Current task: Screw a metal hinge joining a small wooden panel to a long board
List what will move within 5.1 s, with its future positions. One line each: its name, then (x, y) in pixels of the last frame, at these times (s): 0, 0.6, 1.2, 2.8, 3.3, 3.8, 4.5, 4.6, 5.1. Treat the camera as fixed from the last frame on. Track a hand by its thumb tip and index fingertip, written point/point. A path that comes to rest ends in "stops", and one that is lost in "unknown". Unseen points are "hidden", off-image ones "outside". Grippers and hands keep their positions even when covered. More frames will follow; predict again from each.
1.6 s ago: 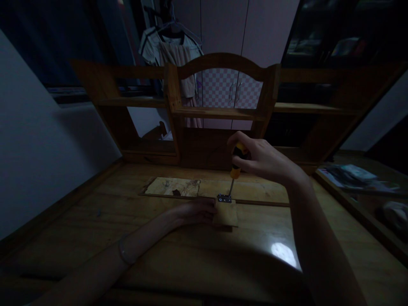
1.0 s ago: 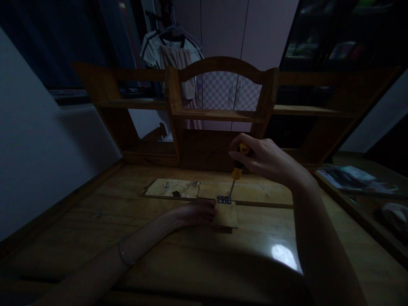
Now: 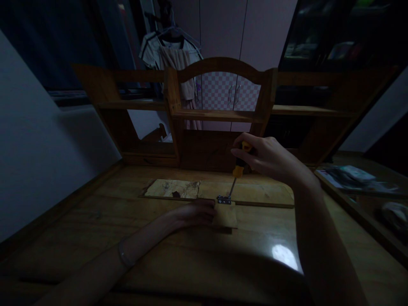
yellow and black screwdriver: (239, 169) (238, 170) (249, 174) (269, 179) (262, 185) (255, 183) (248, 182) stops
left hand: (216, 214)/(220, 207) (217, 215)/(223, 208) (218, 214)/(220, 209) (116, 211)/(117, 211) (141, 195)/(140, 192) (223, 188)/(222, 187) (228, 202)/(231, 199) stops
right hand: (235, 153)/(235, 150) (234, 155)/(235, 153) (244, 155)/(245, 155) (265, 156)/(266, 158) (259, 166)/(261, 169) (255, 166)/(255, 169) (249, 166)/(250, 168) stops

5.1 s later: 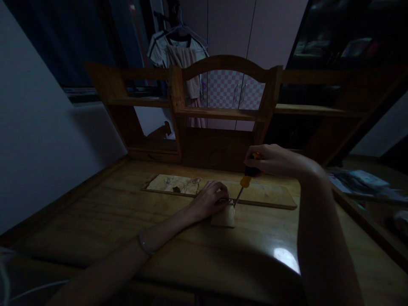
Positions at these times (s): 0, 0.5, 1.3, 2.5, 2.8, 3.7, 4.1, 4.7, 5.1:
yellow and black screwdriver: (246, 179) (246, 180) (246, 179) (245, 179) (245, 179) (241, 172) (238, 174) (238, 173) (234, 174)
left hand: (228, 202)/(229, 199) (231, 204)/(233, 201) (229, 203)/(236, 195) (222, 197)/(221, 189) (222, 197)/(221, 187) (220, 199)/(226, 193) (219, 200)/(225, 194) unknown
right hand: (247, 163)/(249, 166) (247, 162)/(248, 165) (246, 162)/(248, 164) (245, 161)/(248, 164) (245, 161)/(248, 164) (245, 153)/(245, 153) (241, 156)/(241, 157) (240, 155)/(240, 155) (232, 157)/(235, 156)

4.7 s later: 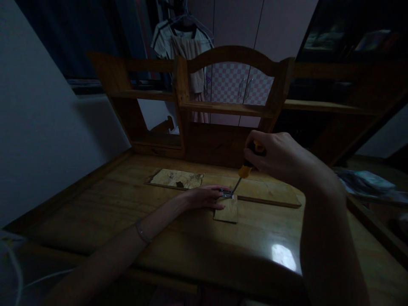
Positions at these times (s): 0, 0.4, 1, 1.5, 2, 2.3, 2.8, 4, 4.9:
right hand: (247, 151)/(248, 151) (239, 153)/(242, 152) (234, 151)/(238, 147) (234, 146)/(239, 147) (237, 144)/(236, 143) (243, 142)/(237, 140) (247, 140)/(239, 132) (248, 145)/(242, 140) (243, 142)/(243, 141)

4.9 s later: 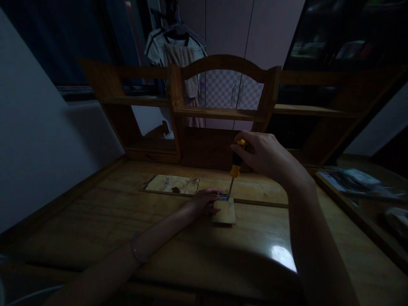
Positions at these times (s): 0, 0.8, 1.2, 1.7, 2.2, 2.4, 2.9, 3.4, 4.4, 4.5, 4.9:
right hand: (236, 147)/(236, 145) (239, 150)/(234, 143) (235, 150)/(235, 145) (232, 151)/(241, 149) (231, 151)/(233, 147) (232, 151)/(231, 145) (232, 151)/(230, 144) (234, 150)/(237, 148) (229, 156)/(223, 147) (228, 155)/(225, 148) (231, 153)/(231, 155)

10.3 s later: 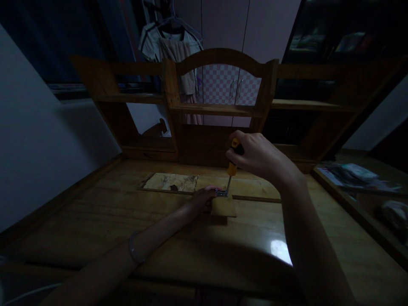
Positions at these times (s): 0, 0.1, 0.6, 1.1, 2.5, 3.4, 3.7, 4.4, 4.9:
right hand: (229, 151)/(230, 144) (230, 150)/(231, 144) (229, 150)/(231, 144) (229, 150)/(231, 145) (229, 150)/(230, 145) (230, 149)/(230, 140) (225, 150)/(231, 147) (225, 150)/(231, 149) (224, 152)/(230, 152)

